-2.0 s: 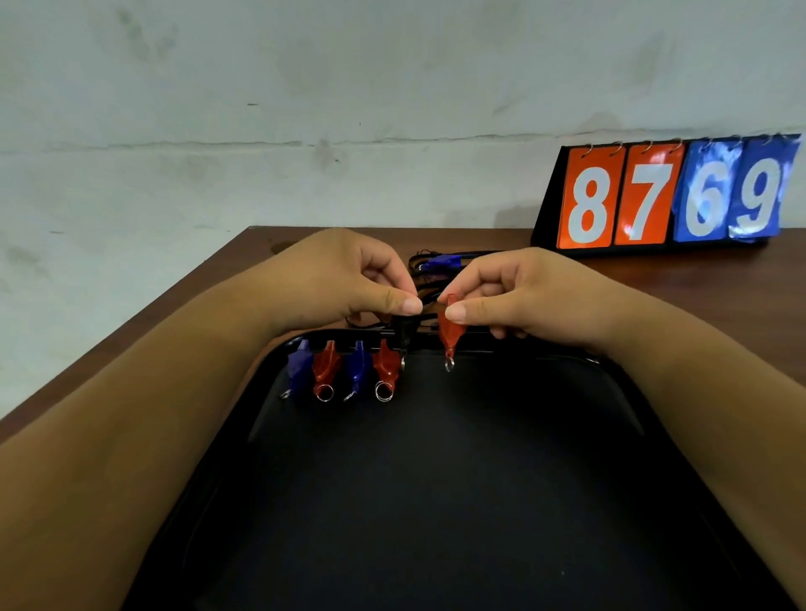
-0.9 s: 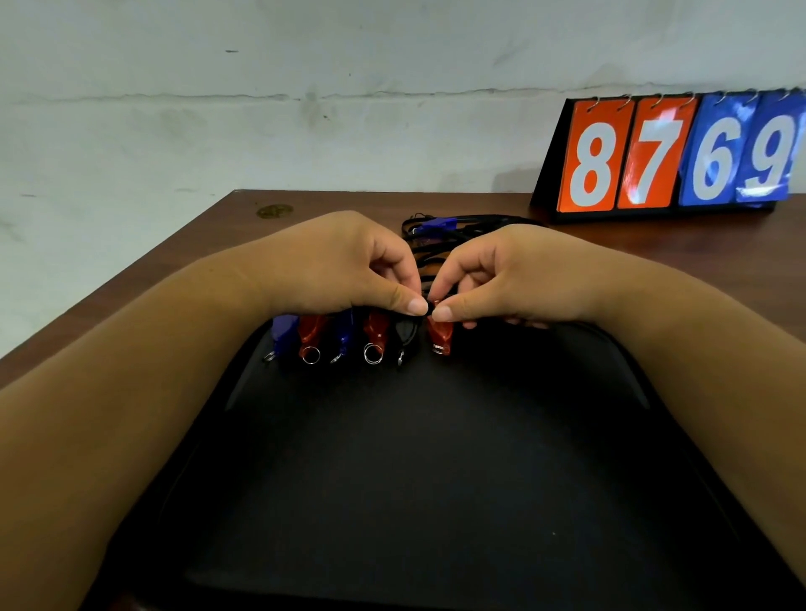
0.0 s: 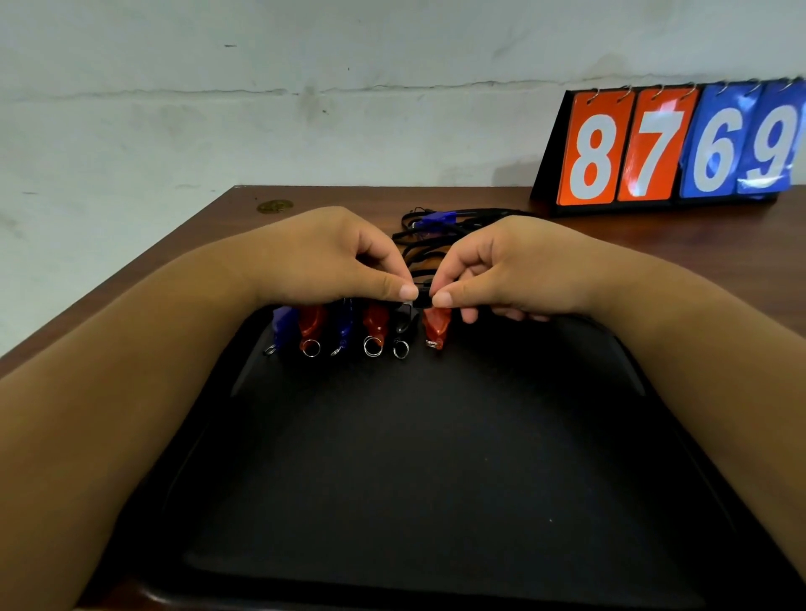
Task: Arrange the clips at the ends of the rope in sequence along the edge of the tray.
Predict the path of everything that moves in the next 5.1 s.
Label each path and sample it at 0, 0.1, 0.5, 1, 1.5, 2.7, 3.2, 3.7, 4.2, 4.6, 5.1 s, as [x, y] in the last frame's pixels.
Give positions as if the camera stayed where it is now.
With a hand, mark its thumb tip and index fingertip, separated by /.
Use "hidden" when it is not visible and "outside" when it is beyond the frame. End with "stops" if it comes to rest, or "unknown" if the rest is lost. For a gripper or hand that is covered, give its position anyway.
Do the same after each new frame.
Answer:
blue whistle: [436, 222] [436, 222] [436, 222] [436, 222] [436, 222] [448, 217] [443, 210] [455, 173] [468, 204] [460, 241] [464, 279]
black whistle with grey tip: hidden hidden hidden hidden hidden [508, 243] [515, 244] [575, 198] [521, 191] [501, 218] [492, 266]
left hand: [416, 291]/[412, 291] [410, 300]/[412, 293] [412, 298]/[408, 293] [400, 256]/[401, 270] [410, 216]/[407, 232] [439, 222]/[437, 213] [438, 216]/[435, 197] [452, 193]/[458, 171] [479, 202]/[492, 170] [468, 226]/[473, 198] [468, 279]/[475, 242]
right hand: [442, 293]/[439, 293] [441, 293]/[438, 293] [440, 292]/[436, 292] [453, 238]/[451, 249] [510, 200]/[491, 213] [519, 249]/[509, 227] [507, 248]/[523, 242] [558, 203]/[576, 199] [535, 185]/[525, 170] [509, 215]/[507, 199] [499, 258]/[496, 245]

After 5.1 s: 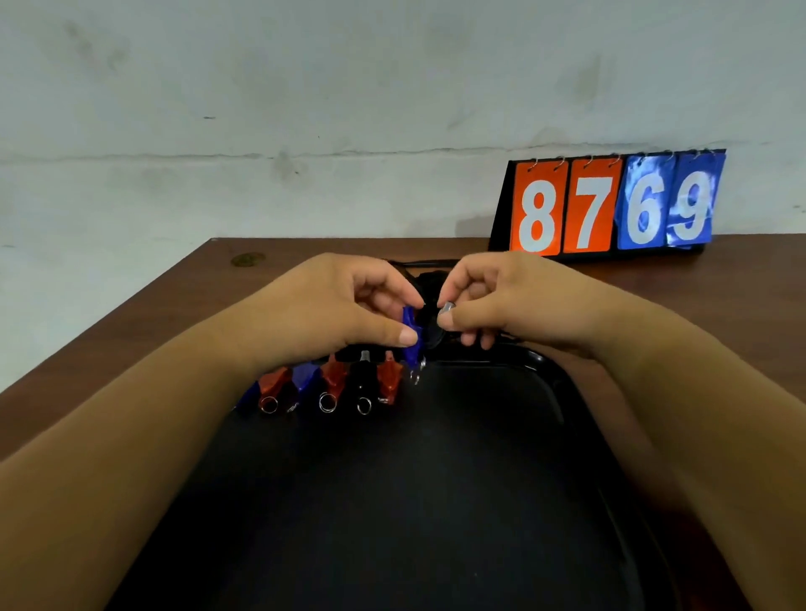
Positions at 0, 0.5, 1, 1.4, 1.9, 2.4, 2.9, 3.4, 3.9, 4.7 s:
blue whistle: [411, 338] [416, 370] [421, 378] stops
black whistle with grey tip: [438, 324] [444, 369] [448, 377] stops
left hand: [413, 339]/[420, 305] [421, 365]/[419, 334] [423, 365]/[424, 346] [421, 360]/[424, 346] [421, 354]/[425, 345] [420, 346]/[423, 345] [417, 338]/[417, 346] [388, 279]/[396, 290] [412, 289]/[424, 288] [420, 297]/[438, 271]
right hand: [444, 317]/[442, 304] [452, 349]/[428, 341] [452, 348]/[430, 345] [445, 354]/[434, 352] [440, 346]/[433, 346] [439, 350]/[436, 348] [458, 276]/[464, 297] [460, 279]/[463, 291] [491, 292]/[483, 295] [475, 291]/[455, 275]

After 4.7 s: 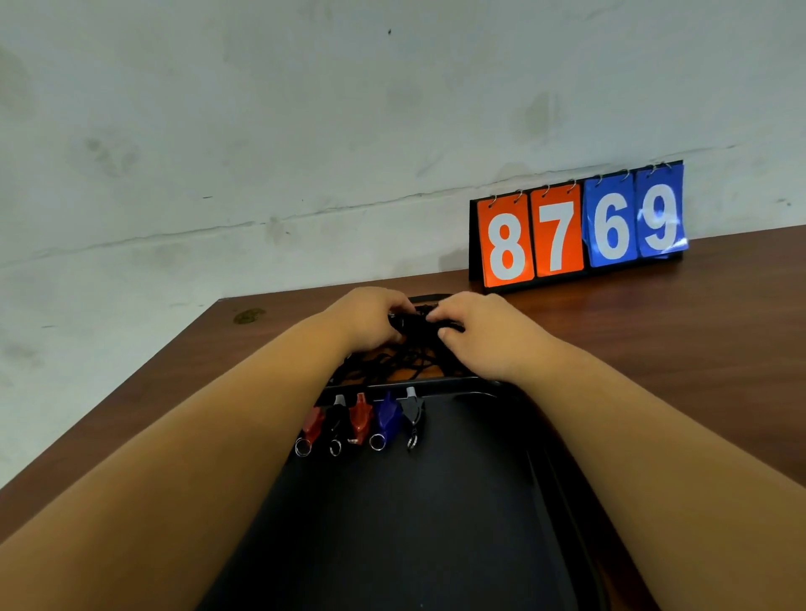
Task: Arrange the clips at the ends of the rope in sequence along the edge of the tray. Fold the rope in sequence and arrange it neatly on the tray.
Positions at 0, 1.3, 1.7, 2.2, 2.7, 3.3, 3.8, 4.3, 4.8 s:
all-black whistle: [411, 324] [414, 283] [406, 345] [431, 381] [436, 407] stops
black lanyard rope: hidden hidden hidden hidden hidden hidden hidden [391, 307] [427, 276]
left hand: [398, 335]/[414, 309] [400, 285]/[414, 255] [387, 310]/[398, 288] [349, 351]/[364, 350] [346, 346]/[357, 350] [358, 353]/[379, 357] [360, 334]/[380, 327] [371, 307]/[392, 288] [406, 250]/[428, 233]
right hand: [442, 327]/[424, 313] [415, 293]/[412, 281] [395, 325]/[401, 324] [419, 357]/[417, 356] [426, 380]/[421, 382] [424, 365]/[429, 372] [428, 325]/[433, 341] [413, 324]/[411, 283] [423, 299]/[413, 302]

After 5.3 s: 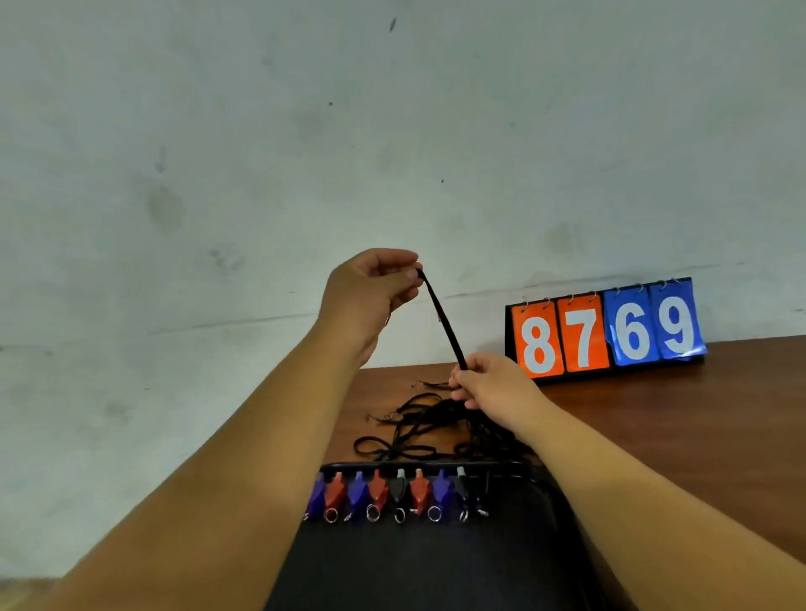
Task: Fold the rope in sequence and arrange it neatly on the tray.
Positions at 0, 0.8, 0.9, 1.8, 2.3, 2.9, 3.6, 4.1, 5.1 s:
black lanyard rope: [448, 330] [357, 249] [350, 263] [278, 491] [286, 488] [266, 341] [333, 411] [358, 492] [406, 559]
left hand: [409, 282]/[412, 266] [213, 221]/[220, 205] [196, 238]/[209, 228] [167, 281]/[182, 302] [162, 271]/[175, 311] [147, 294]/[158, 314] [202, 382]/[212, 394] [236, 473]/[241, 493] [270, 554]/[267, 562]
right hand: [459, 371]/[450, 376] [462, 280]/[453, 297] [467, 284]/[458, 301] [204, 362]/[193, 379] [168, 363]/[182, 368] [254, 347]/[214, 338] [347, 417]/[336, 461] [461, 541]/[448, 551] [541, 564]/[548, 586]

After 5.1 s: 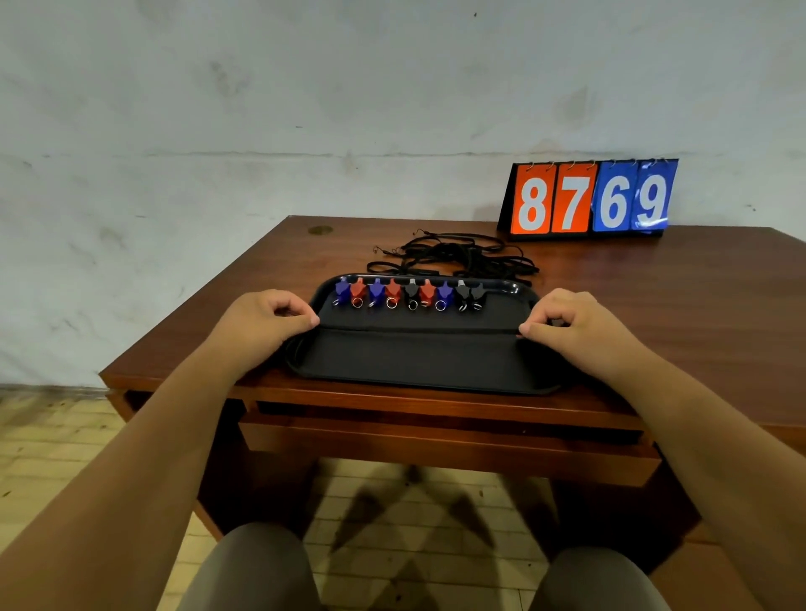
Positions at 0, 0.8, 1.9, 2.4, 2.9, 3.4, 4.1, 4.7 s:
black lanyard rope: hidden hidden hidden [412, 267] [438, 230] [515, 241] [525, 219] [577, 208]
left hand: [318, 316]/[315, 321] [299, 301]/[309, 308] [375, 249]/[379, 258] [394, 265]/[406, 264] [428, 227]/[431, 227] [504, 241]/[515, 232] [515, 184]/[528, 173] [538, 95]/[545, 88]
right hand: [521, 329]/[524, 339] [552, 292]/[534, 312] [552, 249]/[536, 261] [542, 248]/[525, 260] [532, 242]/[518, 254] [532, 243]/[523, 233] [566, 226]/[564, 230] [541, 127]/[557, 119]

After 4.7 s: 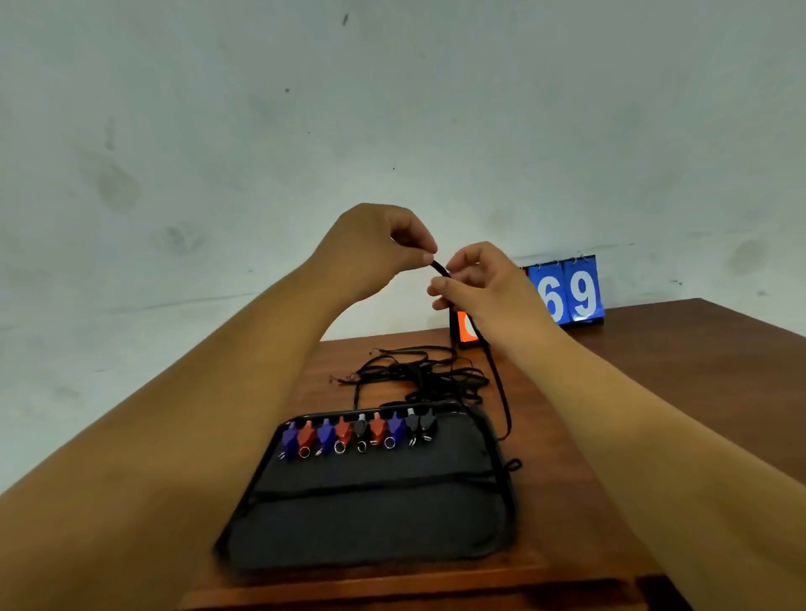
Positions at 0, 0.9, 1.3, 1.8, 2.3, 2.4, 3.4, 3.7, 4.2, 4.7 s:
black lanyard rope: [485, 346] [441, 305] [423, 295] [379, 298] [359, 344] [356, 350] [345, 382] [357, 427] [368, 483] [368, 484]
left hand: [427, 256]/[431, 251] [357, 177]/[356, 169] [306, 192]/[303, 187] [250, 250]/[248, 245] [224, 314]/[223, 310] [222, 319]/[222, 315] [202, 387]/[204, 383] [215, 426]/[218, 424] [239, 467]/[237, 471] [244, 481]/[241, 485]
right hand: [436, 281]/[449, 271] [395, 208]/[391, 235] [391, 247]/[384, 273] [408, 305]/[408, 330] [447, 351]/[455, 383] [452, 365]/[464, 395] [489, 376]/[478, 375] [501, 412]/[488, 401] [505, 444]/[493, 447] [494, 453]/[489, 453]

